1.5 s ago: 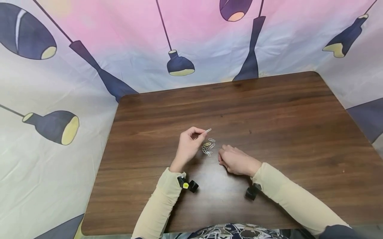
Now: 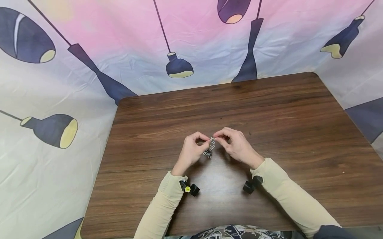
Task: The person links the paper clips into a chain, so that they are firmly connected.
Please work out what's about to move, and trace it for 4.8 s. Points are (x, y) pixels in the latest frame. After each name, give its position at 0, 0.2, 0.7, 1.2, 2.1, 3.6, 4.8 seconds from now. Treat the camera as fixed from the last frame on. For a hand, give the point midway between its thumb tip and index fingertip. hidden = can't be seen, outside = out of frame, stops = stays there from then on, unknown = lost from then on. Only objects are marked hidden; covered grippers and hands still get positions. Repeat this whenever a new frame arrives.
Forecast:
white paper clip: (214, 138) (214, 137) (215, 138) (215, 139) (214, 139) (204, 134) (201, 132)
white paper clip: hidden hidden hidden hidden hidden (211, 141) (210, 132)
left hand: (205, 142) (205, 142) (205, 142) (205, 142) (204, 144) (198, 136) (193, 133)

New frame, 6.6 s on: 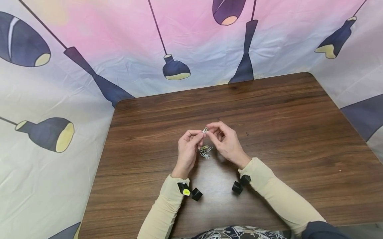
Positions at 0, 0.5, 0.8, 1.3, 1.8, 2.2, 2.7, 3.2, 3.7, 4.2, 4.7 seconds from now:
white paper clip: (209, 149) (209, 149) (209, 149) (209, 149) (209, 149) (209, 149) (209, 149) (209, 149) (209, 149) (208, 149) (211, 128)
right hand: (203, 131) (203, 129) (203, 129) (204, 131) (207, 128) (207, 126) (200, 132) (201, 131) (203, 145) (205, 149) (207, 130)

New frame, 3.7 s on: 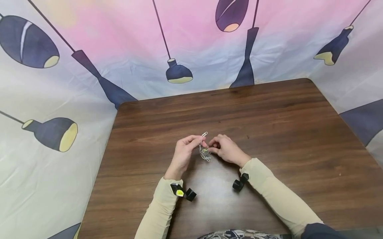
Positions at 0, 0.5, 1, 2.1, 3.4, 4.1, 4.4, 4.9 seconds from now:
white paper clip: (210, 151) (210, 151) (212, 130) (208, 135) (210, 134) (203, 140) (203, 137) (197, 132)
right hand: (204, 147) (206, 151) (209, 132) (204, 138) (207, 133) (199, 141) (200, 136) (201, 160)

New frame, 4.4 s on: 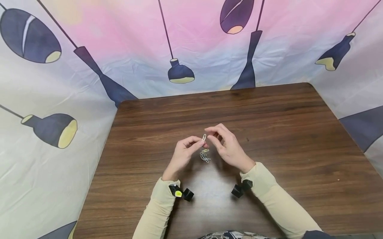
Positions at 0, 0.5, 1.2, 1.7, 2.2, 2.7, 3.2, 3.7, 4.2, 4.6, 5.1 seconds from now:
white paper clip: hidden hidden (208, 156) (207, 149) (209, 142) (208, 136) (208, 136) (206, 136) (207, 137) (207, 136) (209, 134)
left hand: (199, 143) (195, 137) (195, 137) (194, 137) (194, 138) (197, 139) stops
right hand: (201, 136) (201, 161) (204, 157) (204, 150) (206, 142) (206, 137) (203, 138) (203, 139) (204, 140) (206, 140) (208, 136)

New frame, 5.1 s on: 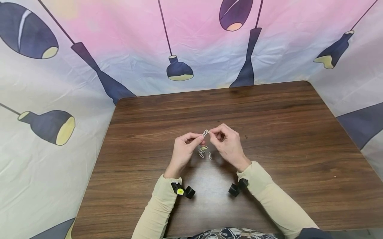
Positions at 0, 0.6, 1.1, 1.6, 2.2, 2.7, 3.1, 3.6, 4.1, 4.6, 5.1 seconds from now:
white paper clip: (210, 156) (210, 156) (210, 156) (210, 156) (210, 156) (210, 157) (210, 150) (211, 130) (205, 134) (208, 133) (211, 130)
right hand: (207, 133) (205, 131) (202, 135) (204, 140) (204, 155) (206, 157) (207, 151) (207, 131) (202, 135) (205, 132) (209, 127)

